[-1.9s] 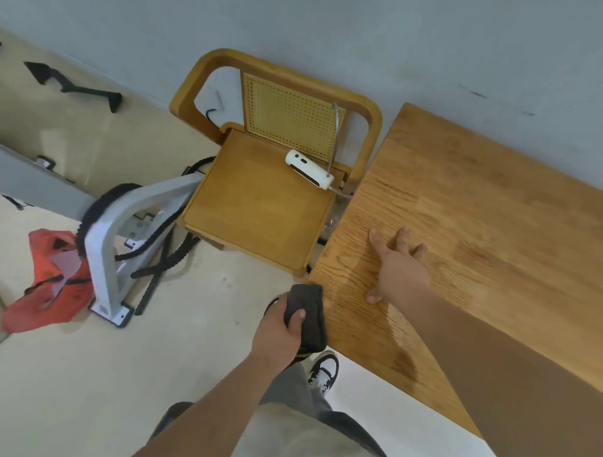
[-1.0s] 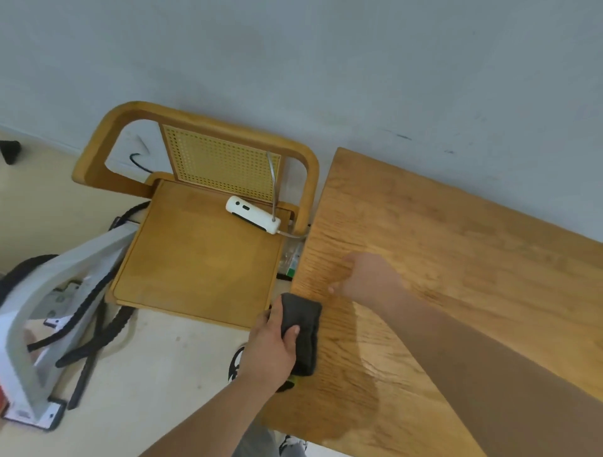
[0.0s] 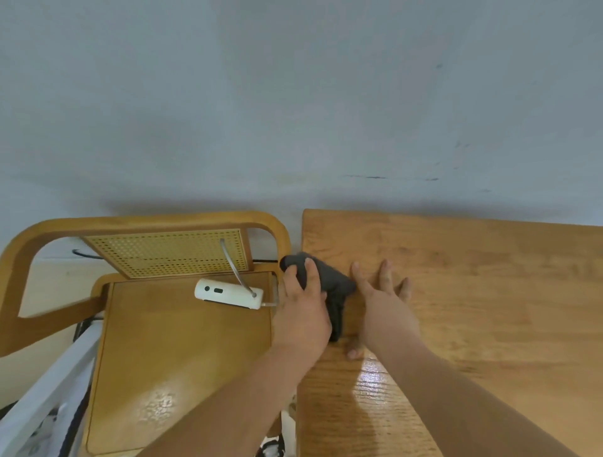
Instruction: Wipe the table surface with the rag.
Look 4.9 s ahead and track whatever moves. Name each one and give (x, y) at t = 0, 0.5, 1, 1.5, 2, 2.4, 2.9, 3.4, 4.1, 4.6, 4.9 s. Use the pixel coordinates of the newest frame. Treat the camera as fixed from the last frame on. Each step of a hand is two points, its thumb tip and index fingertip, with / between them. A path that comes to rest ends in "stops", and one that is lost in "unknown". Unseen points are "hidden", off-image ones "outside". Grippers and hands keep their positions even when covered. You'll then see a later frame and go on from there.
gray and green rag: (321, 289) (321, 275) (328, 230) (376, 234) (341, 224) (341, 252) (422, 313) (410, 227) (366, 224) (433, 231) (401, 225)
left hand: (322, 290)/(305, 255) (323, 284)/(307, 250) (328, 227)/(328, 201) (387, 221)/(388, 205) (348, 214)/(348, 195) (351, 255)/(347, 226) (435, 320)/(436, 284) (428, 209)/(411, 213) (377, 205)/(358, 205) (442, 216)/(424, 210) (413, 211)/(396, 209)
right hand: (354, 353)/(357, 258) (353, 355)/(357, 259) (351, 351)/(358, 256) (352, 355)/(358, 260) (350, 349)/(359, 255) (364, 337)/(387, 262) (488, 322)/(475, 234) (488, 316)/(466, 230) (488, 318)/(468, 228) (482, 320)/(462, 232) (483, 317)/(468, 228)

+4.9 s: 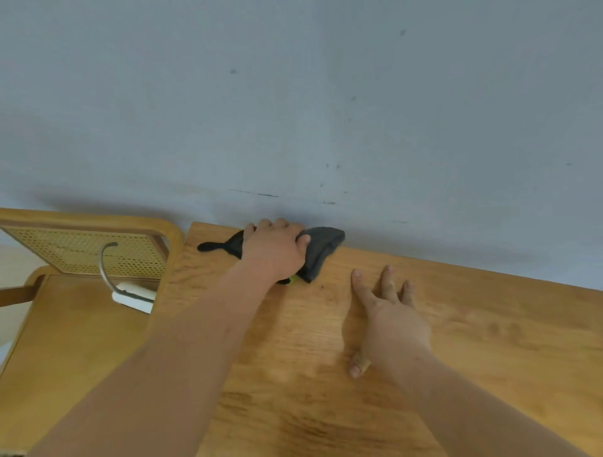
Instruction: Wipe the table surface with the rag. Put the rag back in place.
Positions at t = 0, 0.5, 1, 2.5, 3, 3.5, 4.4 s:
gray and green rag: (297, 251) (373, 264) (493, 286) outside outside outside hidden
left hand: (305, 236)/(298, 232) (388, 252)/(370, 248) (510, 274)/(485, 262) outside outside outside unknown
right hand: (352, 370)/(357, 261) (538, 370)/(543, 290) (568, 386)/(568, 301) outside outside outside unknown

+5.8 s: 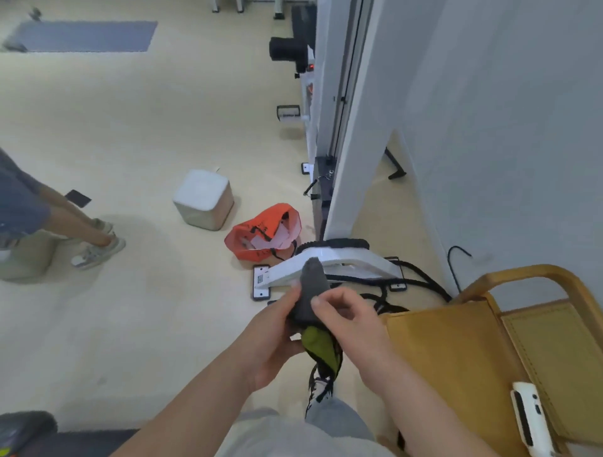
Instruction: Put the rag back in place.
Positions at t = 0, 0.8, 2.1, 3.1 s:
gray and green rag: (315, 314) (181, 188) (120, 98) (194, 183)
left hand: (303, 285)/(328, 295) (184, 180)/(186, 182) (127, 99)/(128, 92) (190, 176)/(192, 167)
right hand: (311, 304)/(316, 305) (188, 189)/(177, 178) (136, 85)/(127, 98) (200, 181)/(204, 183)

